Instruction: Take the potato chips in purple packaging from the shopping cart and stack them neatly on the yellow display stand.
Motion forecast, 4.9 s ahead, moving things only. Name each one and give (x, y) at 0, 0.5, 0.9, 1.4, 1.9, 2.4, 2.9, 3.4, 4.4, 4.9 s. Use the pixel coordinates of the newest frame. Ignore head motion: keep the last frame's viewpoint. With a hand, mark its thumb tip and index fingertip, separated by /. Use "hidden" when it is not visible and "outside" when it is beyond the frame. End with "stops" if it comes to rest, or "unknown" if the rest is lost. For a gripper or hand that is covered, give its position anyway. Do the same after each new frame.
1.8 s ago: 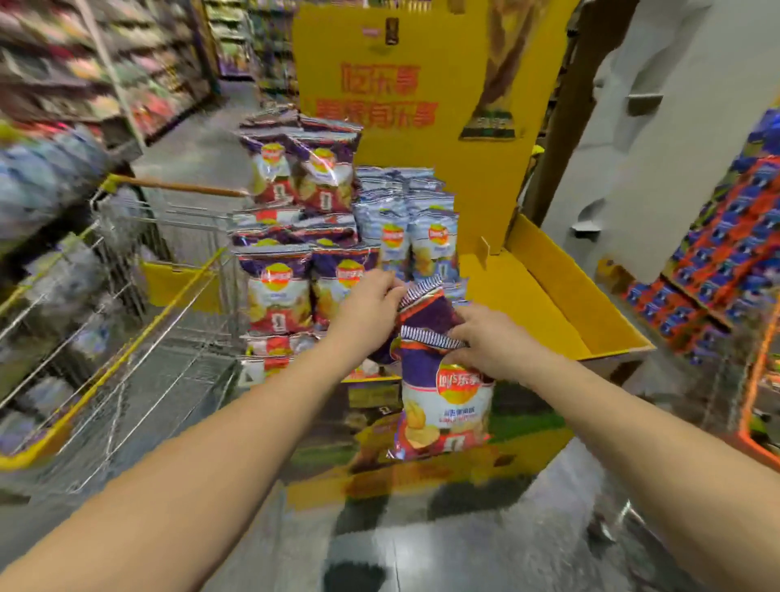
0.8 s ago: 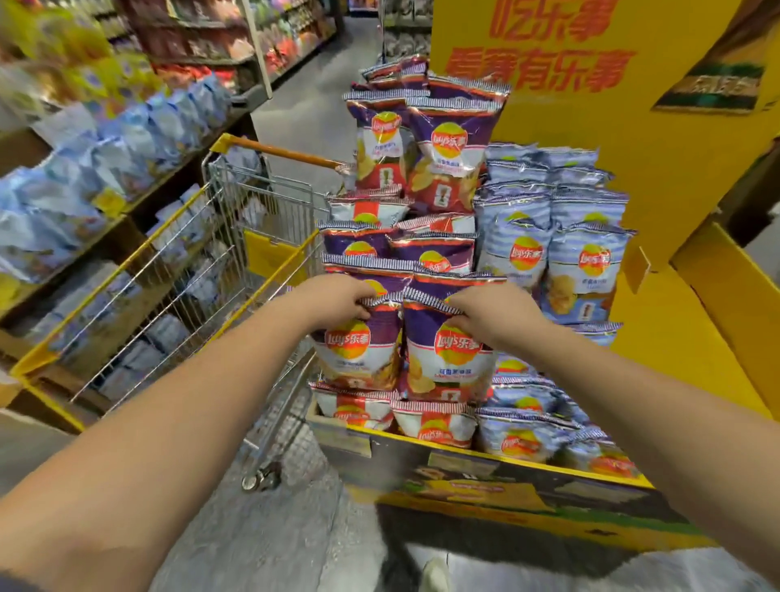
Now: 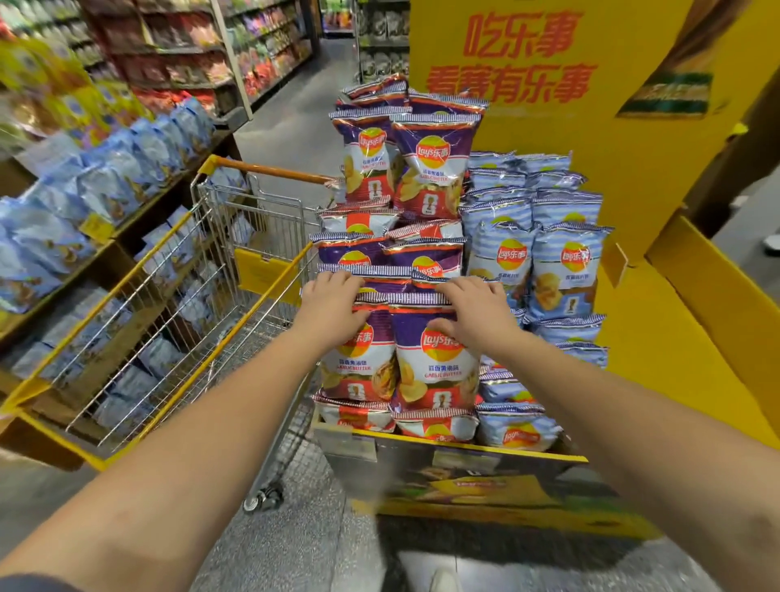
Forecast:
purple Lay's chip bag: hidden hidden hidden outside outside outside outside hidden outside (619, 207)
purple Lay's chip bag: hidden hidden hidden hidden hidden hidden hidden hidden outside (765, 249)
left hand: (371, 308)/(362, 281) (501, 404)/(495, 391) outside unknown
right hand: (427, 321)/(437, 286) (538, 421)/(536, 409) outside unknown

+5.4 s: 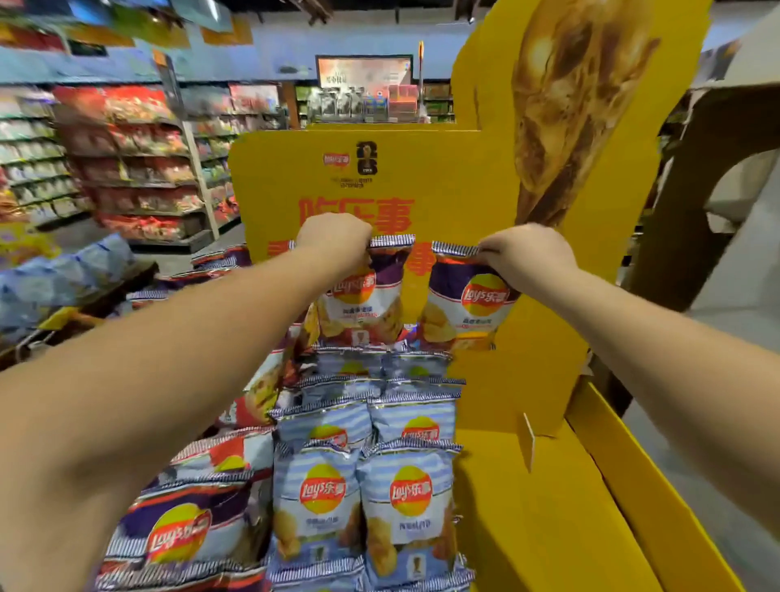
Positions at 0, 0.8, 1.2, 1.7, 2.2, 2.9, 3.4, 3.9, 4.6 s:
purple Lay's chip bag: (363, 297) (348, 298) (348, 293) (342, 267) stops
purple Lay's chip bag: (469, 299) (412, 313) (416, 311) (420, 282) stops
left hand: (369, 256)/(354, 243) (341, 276)/(343, 249) (352, 292)/(347, 275) (373, 500)/(369, 476) unknown
right hand: (472, 247)/(473, 247) (409, 302)/(406, 260) (415, 303)/(411, 263) (439, 506)/(451, 472) unknown

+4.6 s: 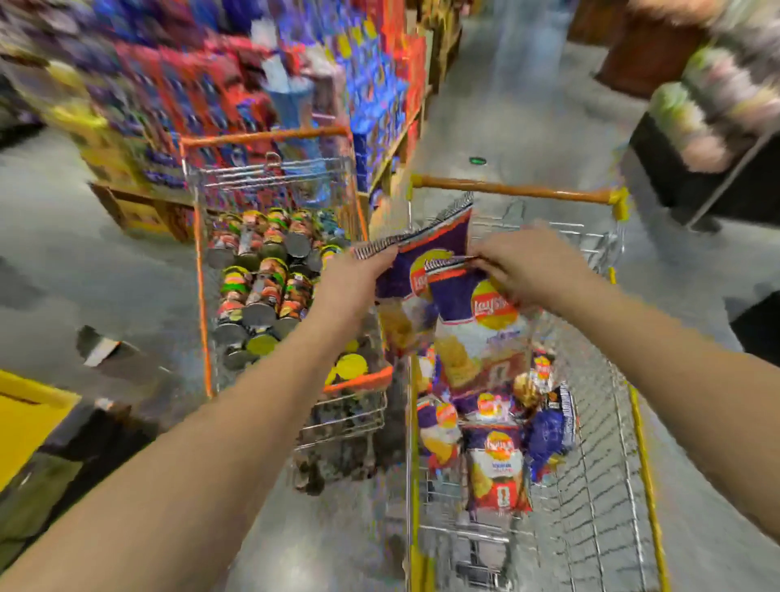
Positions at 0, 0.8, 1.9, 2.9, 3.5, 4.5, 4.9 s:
purple Lay's chip bag: (481, 332) outside outside outside outside outside outside
right hand: (467, 260)/(467, 261) outside unknown

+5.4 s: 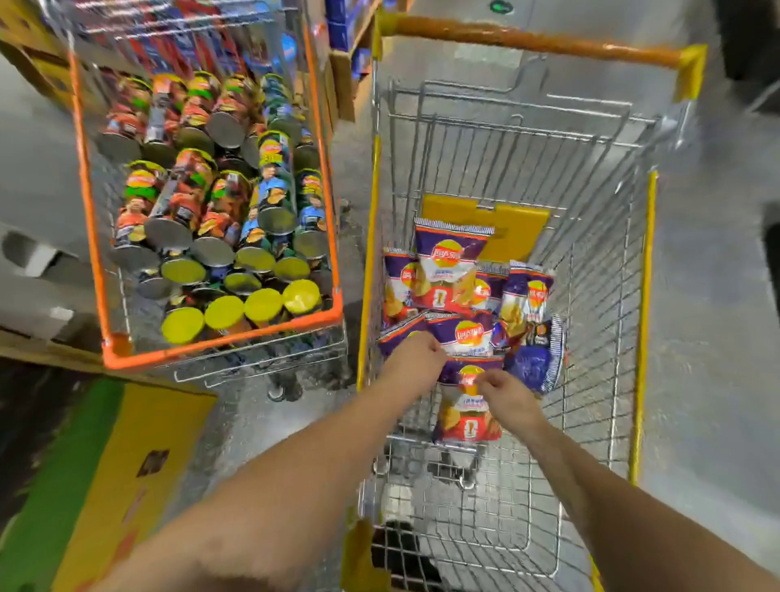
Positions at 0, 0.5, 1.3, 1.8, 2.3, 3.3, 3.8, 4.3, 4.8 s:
purple Lay's chip bag: (400, 336) (418, 366) (449, 377) (257, 418) outside outside outside hidden hidden
purple Lay's chip bag: (467, 400) (467, 401) (476, 437) (371, 523) outside outside outside outside hidden
left hand: (438, 352)/(441, 361) (419, 332)/(403, 309) (426, 381)/(420, 360) (235, 406)/(222, 336) outside unknown
right hand: (476, 378)/(472, 385) (466, 368)/(469, 349) (476, 452)/(493, 428) (397, 510)/(433, 429) outside outside outside outside outside

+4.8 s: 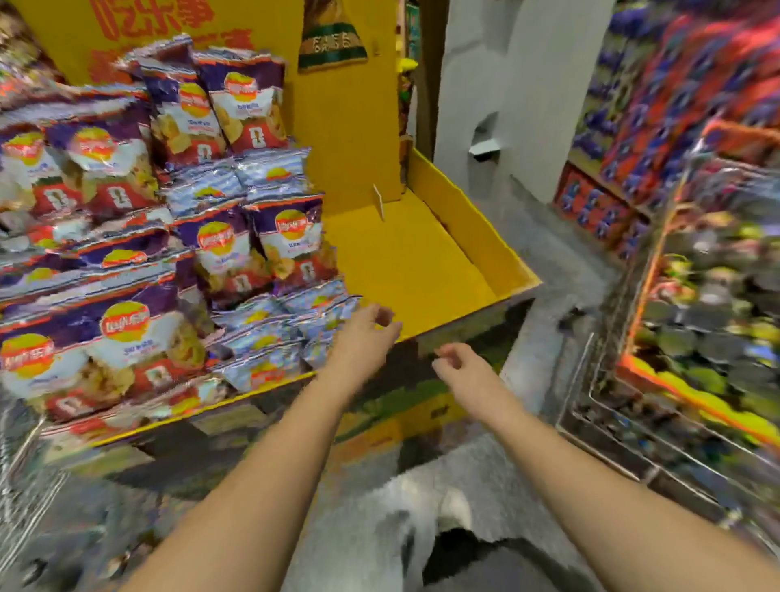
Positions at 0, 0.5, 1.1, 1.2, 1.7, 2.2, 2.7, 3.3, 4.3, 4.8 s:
purple Lay's chip bag: outside outside outside outside outside outside outside (532, 342) (240, 268) (235, 280)
purple Lay's chip bag: outside outside outside outside outside outside outside (652, 358) (306, 257) (300, 264)
left hand: (399, 320)/(391, 320) (724, 476)/(718, 473) outside outside outside outside outside (502, 266)/(495, 275) (210, 239)/(208, 238) (196, 251)/(190, 243)
right hand: (434, 359)/(434, 353) (761, 544)/(749, 530) outside outside outside outside outside (665, 276)/(695, 258) (283, 233)/(286, 227) (292, 247)/(294, 240)

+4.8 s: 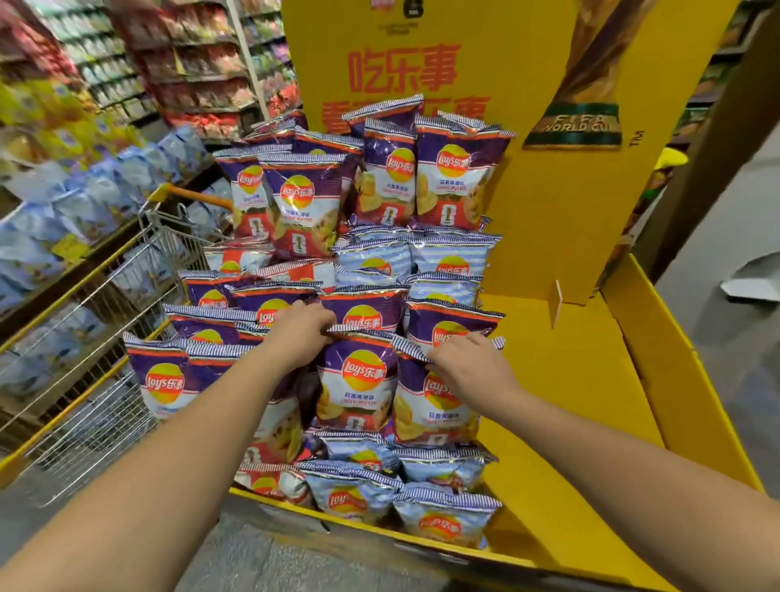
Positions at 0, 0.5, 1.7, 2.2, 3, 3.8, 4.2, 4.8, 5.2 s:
purple Lay's chip bag: (358, 381) (358, 389) hidden hidden hidden hidden hidden (361, 442) (361, 442)
purple Lay's chip bag: (435, 393) (435, 403) hidden hidden hidden hidden hidden (441, 407) (441, 407)
purple Lay's chip bag: hidden hidden hidden hidden hidden hidden hidden (672, 580) (495, 300)
purple Lay's chip bag: hidden hidden hidden hidden hidden hidden hidden outside (655, 336)
right hand: (434, 374)/(439, 370) (417, 359)/(435, 320) unknown

